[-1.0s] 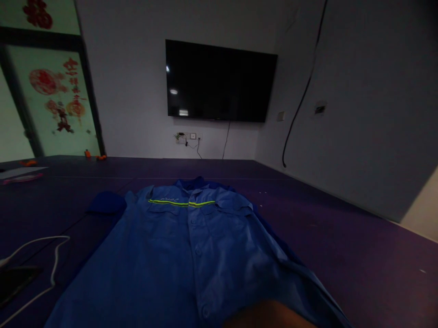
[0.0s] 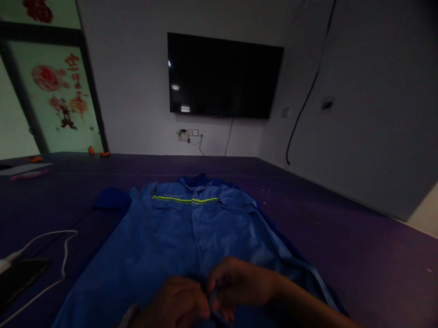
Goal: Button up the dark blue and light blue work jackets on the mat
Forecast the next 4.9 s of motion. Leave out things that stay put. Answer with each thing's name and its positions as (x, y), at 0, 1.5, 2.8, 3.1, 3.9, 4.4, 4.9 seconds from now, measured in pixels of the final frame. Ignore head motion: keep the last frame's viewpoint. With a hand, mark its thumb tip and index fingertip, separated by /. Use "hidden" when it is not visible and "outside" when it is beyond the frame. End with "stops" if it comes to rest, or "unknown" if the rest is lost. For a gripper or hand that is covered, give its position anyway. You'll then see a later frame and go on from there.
right hand: (214, 317)/(214, 310) (220, 277)/(210, 271) (221, 277)/(210, 265) (222, 275)/(217, 279) (221, 276)/(213, 282) stops

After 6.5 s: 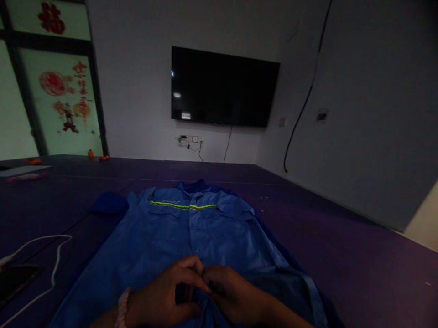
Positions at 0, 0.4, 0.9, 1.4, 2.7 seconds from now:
left hand: (197, 316)/(211, 298) (196, 312)/(207, 304) (197, 313)/(202, 304) (194, 308)/(200, 306) (193, 301)/(201, 312)

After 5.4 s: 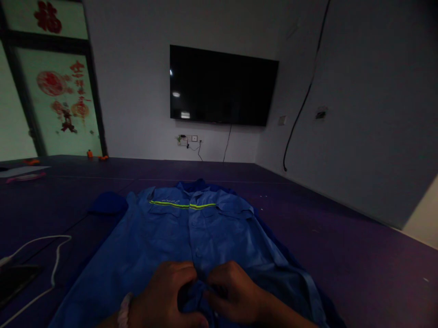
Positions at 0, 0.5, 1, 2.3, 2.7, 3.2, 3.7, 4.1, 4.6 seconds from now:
right hand: (208, 301)/(219, 302) (207, 295)/(222, 300) (208, 295)/(223, 298) (207, 310)/(214, 303) outside/(211, 322) outside (210, 317)/(204, 322) (206, 261)/(209, 276) (208, 256)/(211, 272)

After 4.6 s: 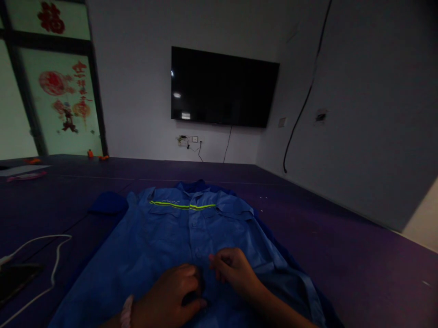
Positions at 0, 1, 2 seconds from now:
left hand: (204, 307)/(201, 306) (188, 235)/(185, 225) (178, 195)/(178, 184)
right hand: (208, 257)/(210, 273) (208, 239)/(210, 226) (212, 199)/(217, 192)

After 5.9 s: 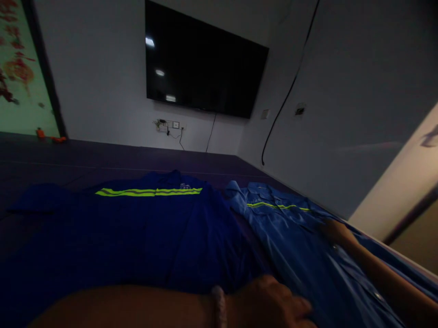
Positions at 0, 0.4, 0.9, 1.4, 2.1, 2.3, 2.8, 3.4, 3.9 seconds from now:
dark blue work jacket: (147, 241) (147, 241) (144, 261) (148, 240) (149, 239) (149, 240) (148, 243) (150, 238) (150, 239)

